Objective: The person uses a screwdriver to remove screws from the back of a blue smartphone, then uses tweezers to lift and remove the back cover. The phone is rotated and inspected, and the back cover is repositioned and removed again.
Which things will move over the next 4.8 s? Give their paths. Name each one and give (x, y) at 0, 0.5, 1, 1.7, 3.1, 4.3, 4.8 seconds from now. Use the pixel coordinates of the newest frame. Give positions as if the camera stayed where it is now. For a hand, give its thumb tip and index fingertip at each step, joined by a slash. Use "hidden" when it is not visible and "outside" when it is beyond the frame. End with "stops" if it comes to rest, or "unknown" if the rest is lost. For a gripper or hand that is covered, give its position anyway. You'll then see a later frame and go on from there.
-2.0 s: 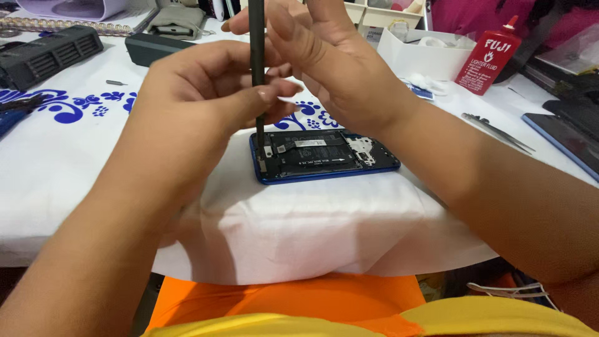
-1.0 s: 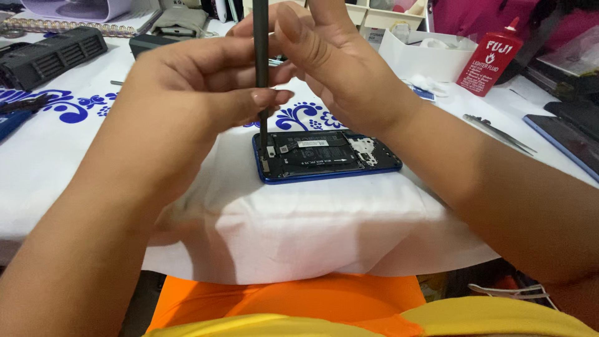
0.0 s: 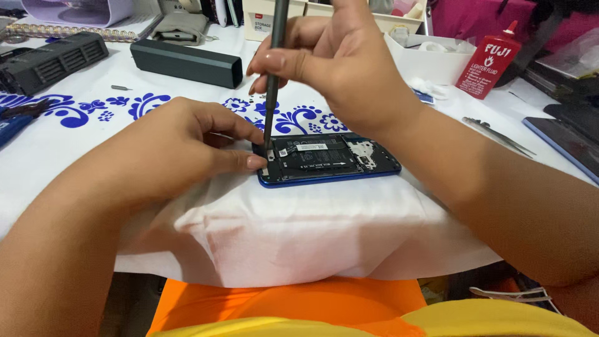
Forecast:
dark grey precision screwdriver: (275, 64) (272, 67) (274, 67) (261, 68) (288, 42) (263, 75) (282, 81)
left hand: (262, 165)/(263, 145) (274, 191)/(260, 144) (277, 190)/(261, 132) (280, 189)/(269, 128) (248, 137)/(236, 119) (274, 194)/(258, 127) (267, 191)/(253, 130)
right hand: (276, 59)/outside (269, 72)/outside (271, 71)/outside (273, 87)/outside (281, 45)/outside (272, 115)/outside (272, 119)/outside

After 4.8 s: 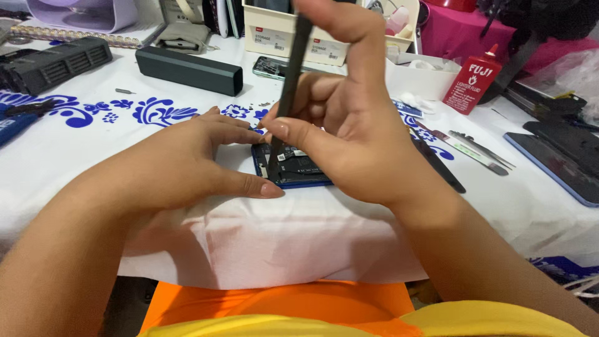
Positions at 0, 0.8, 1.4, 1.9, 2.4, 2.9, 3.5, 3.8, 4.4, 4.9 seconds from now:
dark grey precision screwdriver: (289, 94) (288, 90) (309, 93) (309, 87) (311, 91) (311, 94) (316, 97) (314, 94) (274, 105) (315, 99)
left hand: (269, 197)/(255, 139) (268, 195)/(259, 160) (273, 197)/(261, 141) (273, 195)/(266, 149) (282, 151)/(296, 134) (300, 155)/(312, 136) (291, 156)/(293, 140) (313, 146)/(324, 116) (263, 151)/(288, 124) (309, 147)/(317, 132)
right hand: (278, 128)/(312, 13) (264, 138)/(319, 12) (292, 118)/(346, 7) (278, 132)/(347, 14) (294, 112)/(353, 23) (283, 120)/(354, 28) (287, 125)/(363, 30) (290, 126)/(361, 30) (264, 143)/(313, 29) (294, 118)/(360, 27)

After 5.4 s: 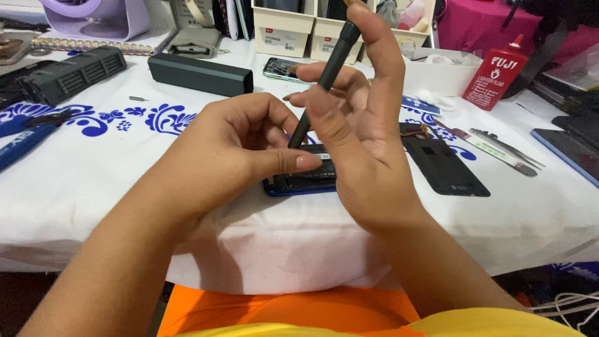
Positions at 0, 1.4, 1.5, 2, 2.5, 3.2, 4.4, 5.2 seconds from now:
dark grey precision screwdriver: (316, 101) (335, 91) (336, 90) (322, 103) (323, 108) (302, 105) (296, 100) (293, 99)
blue smartphone with exposed back: (323, 172) (323, 172) (323, 172) (323, 172) (317, 176) (306, 180) (330, 173) (330, 173)
left hand: (310, 166)/(302, 140) (271, 176)/(268, 175) (280, 171)/(274, 174) (248, 117)/(240, 94) (279, 207)/(264, 141) (280, 204)/(268, 150) (299, 172)/(316, 134) (315, 133)/(284, 110)
right hand: (310, 113)/(363, 29) (307, 110)/(407, 19) (306, 109)/(404, 21) (297, 128)/(370, 25) (300, 132)/(371, 28) (279, 145)/(338, 34) (285, 137)/(327, 19) (429, 19)/(313, 18)

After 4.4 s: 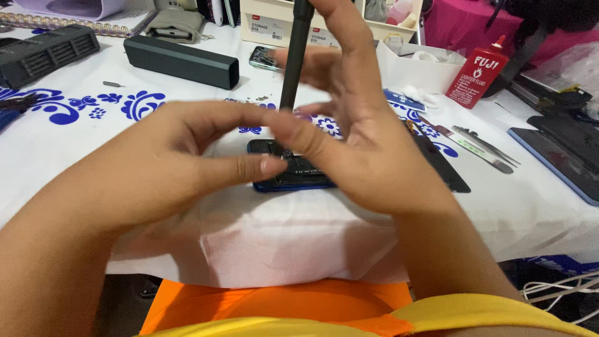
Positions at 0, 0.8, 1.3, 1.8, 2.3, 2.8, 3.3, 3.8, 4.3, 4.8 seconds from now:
dark grey precision screwdriver: (290, 86) (285, 87) (290, 89) (288, 93) (287, 88) (289, 84) (278, 85) (288, 88) (292, 88) (299, 82)
blue smartphone with exposed back: (309, 169) (309, 169) (309, 169) (309, 169) (309, 169) (309, 169) (309, 169) (309, 169) (309, 169) (324, 165)
left hand: (291, 161)/(308, 123) (307, 124)/(274, 99) (307, 119)/(285, 95) (306, 122)/(290, 83) (299, 123)/(289, 99) (291, 136)/(279, 122) (228, 89)/(256, 91) (237, 82)/(250, 73) (250, 170)/(271, 142) (262, 188)/(277, 166)
right hand: (279, 125)/(324, 2) (427, 7)/(307, 4) (407, 10)/(303, 8) (389, 21)/outside (382, 16)/outside (290, 99)/(307, 1) (268, 95)/outside (277, 110)/outside (286, 117)/outside (292, 108)/outside

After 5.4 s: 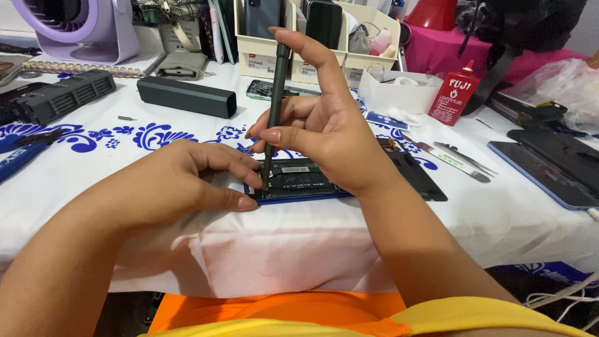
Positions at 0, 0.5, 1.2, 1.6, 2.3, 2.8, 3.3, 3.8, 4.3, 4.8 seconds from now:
dark grey precision screwdriver: (274, 114) (275, 114) (280, 104) (295, 86) (398, 92) (395, 92) (399, 92) (405, 92) (366, 116) (349, 144)
blue smartphone with exposed back: (306, 180) (306, 180) (305, 179) (305, 178) (309, 179) (309, 177) (297, 177) (286, 172) (284, 130) (287, 121)
left hand: (248, 209)/(257, 194) (249, 206)/(257, 186) (247, 203)/(256, 187) (247, 174)/(253, 174) (319, 198)/(296, 156) (321, 213)/(303, 161) (315, 209)/(288, 128) (304, 157)/(280, 157) (284, 115)/(274, 112) (285, 111)/(270, 103)
right hand: (267, 137)/(284, 36) (258, 147)/(282, 36) (274, 133)/(303, 28) (282, 106)/(331, 10) (380, 105)/(447, 42) (372, 107)/(438, 38) (378, 109)/(448, 40) (385, 109)/(456, 40) (358, 126)/(359, 98) (339, 153)/(336, 128)

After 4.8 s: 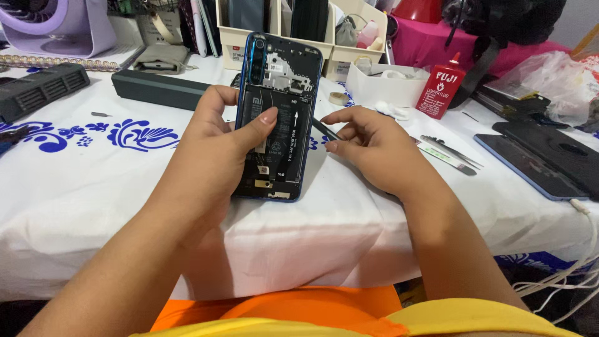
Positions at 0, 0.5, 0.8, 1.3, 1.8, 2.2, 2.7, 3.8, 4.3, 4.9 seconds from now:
dark grey precision screwdriver: (339, 141) (328, 164) (328, 164) (328, 164) (328, 164) (328, 164) (328, 164) (328, 164) (328, 164) hidden
blue smartphone with exposed back: (275, 119) (273, 107) (273, 110) (264, 110) (253, 101) (204, 117) (241, 132) (224, 125) (229, 115) (143, 124)
metal tweezers: (452, 151) (452, 151) (452, 151) (452, 151) (452, 151) (452, 151) (452, 151) (440, 133) (443, 150) hidden
left hand: (273, 108)/(258, 100) (263, 81)/(281, 75) (264, 84)/(276, 82) (249, 80)/(263, 74) (236, 66)/(247, 63) (168, 69)/(241, 118) (225, 81)/(294, 130) (212, 74)/(264, 119) (225, 86)/(263, 112) (135, 96)/(181, 119)
right hand: (328, 151)/(325, 125) (326, 152)/(323, 138) (324, 151)/(321, 140) (323, 150)/(321, 141) (329, 135)/(322, 126) (386, 104)/(380, 100) (444, 141)/(443, 134) (449, 136)/(447, 136) (377, 62)/(385, 51) (80, 109)/(78, 102)

